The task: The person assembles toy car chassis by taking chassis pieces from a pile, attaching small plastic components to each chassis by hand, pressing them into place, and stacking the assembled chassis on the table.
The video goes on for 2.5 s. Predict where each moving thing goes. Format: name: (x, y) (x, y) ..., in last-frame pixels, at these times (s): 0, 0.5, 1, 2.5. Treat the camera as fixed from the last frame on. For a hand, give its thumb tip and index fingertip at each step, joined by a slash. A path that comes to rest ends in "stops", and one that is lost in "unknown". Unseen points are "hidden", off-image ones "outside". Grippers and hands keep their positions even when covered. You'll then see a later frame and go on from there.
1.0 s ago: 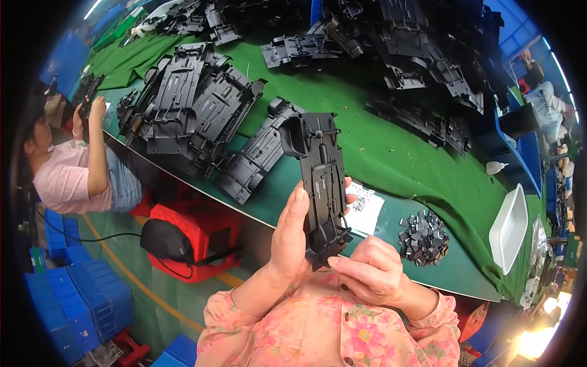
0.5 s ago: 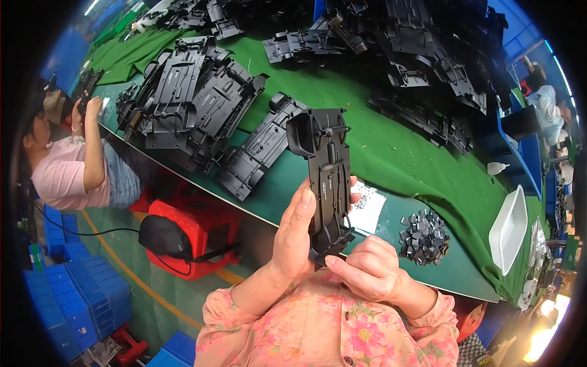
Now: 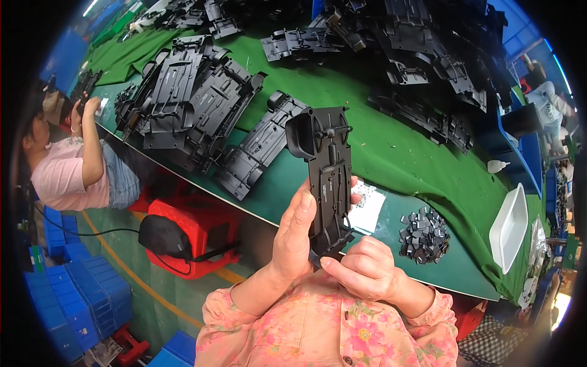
black toy car chassis: (327, 182) (314, 181) (300, 170) (178, 75)
left hand: (299, 190)/(337, 171) (300, 232)/(327, 175) (297, 215)/(306, 168) (188, 127)/(192, 108)
right hand: (338, 269)/(327, 261) (327, 262)/(322, 269) (330, 264)/(326, 268) (346, 41)/(331, 47)

